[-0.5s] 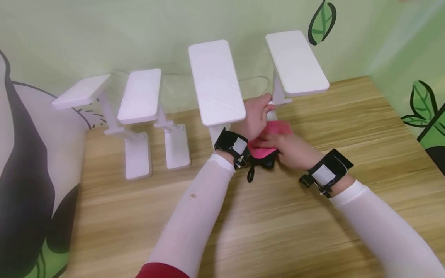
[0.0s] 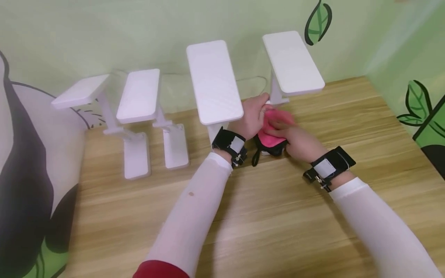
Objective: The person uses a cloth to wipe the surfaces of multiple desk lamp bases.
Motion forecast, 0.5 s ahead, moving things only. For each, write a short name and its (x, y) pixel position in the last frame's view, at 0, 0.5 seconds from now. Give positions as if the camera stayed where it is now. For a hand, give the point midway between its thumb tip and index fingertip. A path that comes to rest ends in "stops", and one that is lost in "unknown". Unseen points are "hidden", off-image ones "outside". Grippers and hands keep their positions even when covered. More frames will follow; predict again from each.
pink cloth with black trim: (274, 131) (279, 150)
right hand: (269, 137) (276, 155)

